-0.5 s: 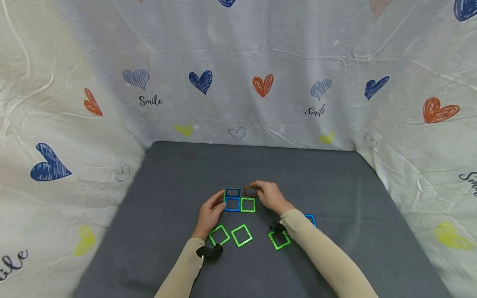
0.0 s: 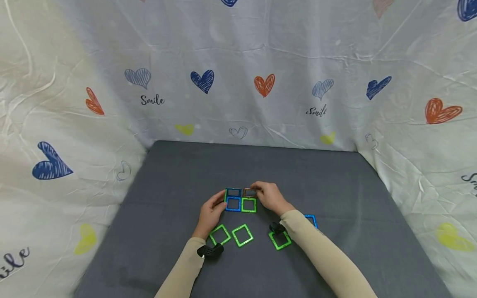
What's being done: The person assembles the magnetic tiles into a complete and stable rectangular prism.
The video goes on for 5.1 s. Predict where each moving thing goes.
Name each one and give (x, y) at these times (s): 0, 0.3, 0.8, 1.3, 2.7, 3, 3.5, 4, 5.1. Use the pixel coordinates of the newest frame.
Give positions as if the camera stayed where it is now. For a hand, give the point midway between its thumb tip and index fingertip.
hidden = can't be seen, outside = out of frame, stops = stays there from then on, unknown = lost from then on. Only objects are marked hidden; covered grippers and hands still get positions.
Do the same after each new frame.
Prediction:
brown square magnetic tile: (250, 192) (250, 192) (249, 192) (249, 193) (249, 193) (250, 194) (248, 194) (253, 198) (253, 203)
left hand: (224, 197) (224, 197) (224, 197) (224, 197) (222, 198) (213, 199) (214, 209) (217, 200) (225, 186)
right hand: (251, 189) (251, 190) (250, 189) (249, 191) (251, 192) (249, 192) (241, 188) (246, 190) (253, 196)

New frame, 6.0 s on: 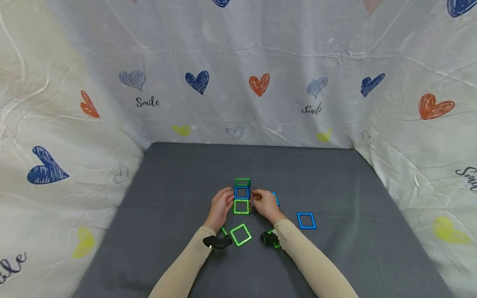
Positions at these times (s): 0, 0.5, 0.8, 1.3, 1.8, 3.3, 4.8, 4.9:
green square magnetic tile: (241, 235) (241, 235) (241, 235) (244, 236) (244, 237) (231, 210) (231, 192) (231, 192)
left hand: (229, 190) (240, 215) (248, 235) (248, 238) (247, 239) (235, 212) (231, 186) (231, 186)

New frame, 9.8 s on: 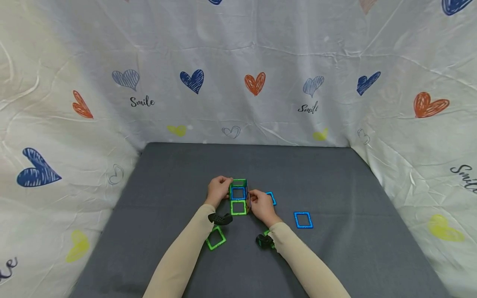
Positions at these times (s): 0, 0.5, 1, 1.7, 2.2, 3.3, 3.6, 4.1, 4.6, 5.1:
green square magnetic tile: (215, 238) (215, 238) (215, 238) (215, 238) (217, 237) (217, 237) (218, 235) (231, 207) (238, 188) (240, 186)
left hand: (230, 181) (231, 181) (226, 192) (218, 225) (219, 237) (218, 238) (219, 236) (231, 208) (240, 191) (242, 187)

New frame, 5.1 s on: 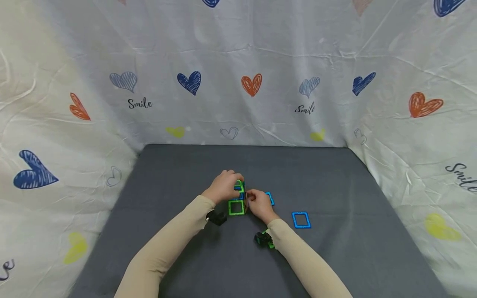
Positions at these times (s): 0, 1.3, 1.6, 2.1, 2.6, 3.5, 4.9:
left hand: (240, 187) (242, 188) (242, 188) (242, 190) (242, 190) (242, 189) (233, 179)

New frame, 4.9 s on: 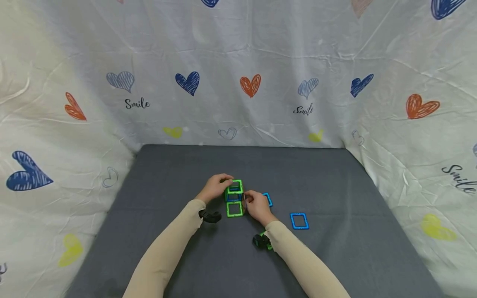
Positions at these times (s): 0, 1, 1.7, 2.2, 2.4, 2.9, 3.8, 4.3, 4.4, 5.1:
blue and green magnetic tile assembly: (235, 199) (234, 200) (231, 206) (230, 209) (230, 210) (230, 212) (231, 206) stops
brown square magnetic tile: (244, 204) (244, 204) (243, 202) (242, 203) (241, 203) (239, 203) (240, 196) (243, 192) stops
green square magnetic tile: (227, 195) (225, 195) (221, 204) (219, 209) (219, 211) (221, 215) (223, 211) (225, 207) stops
green square magnetic tile: (235, 186) (232, 187) (226, 194) (224, 198) (223, 200) (222, 203) (224, 199) stops
left hand: (232, 180) (226, 181) (218, 192) (215, 199) (214, 202) (213, 207) (216, 205) stops
right hand: (242, 198) (242, 198) (244, 198) (245, 197) (245, 197) (244, 200) (245, 197) (248, 193) (248, 193) (252, 189)

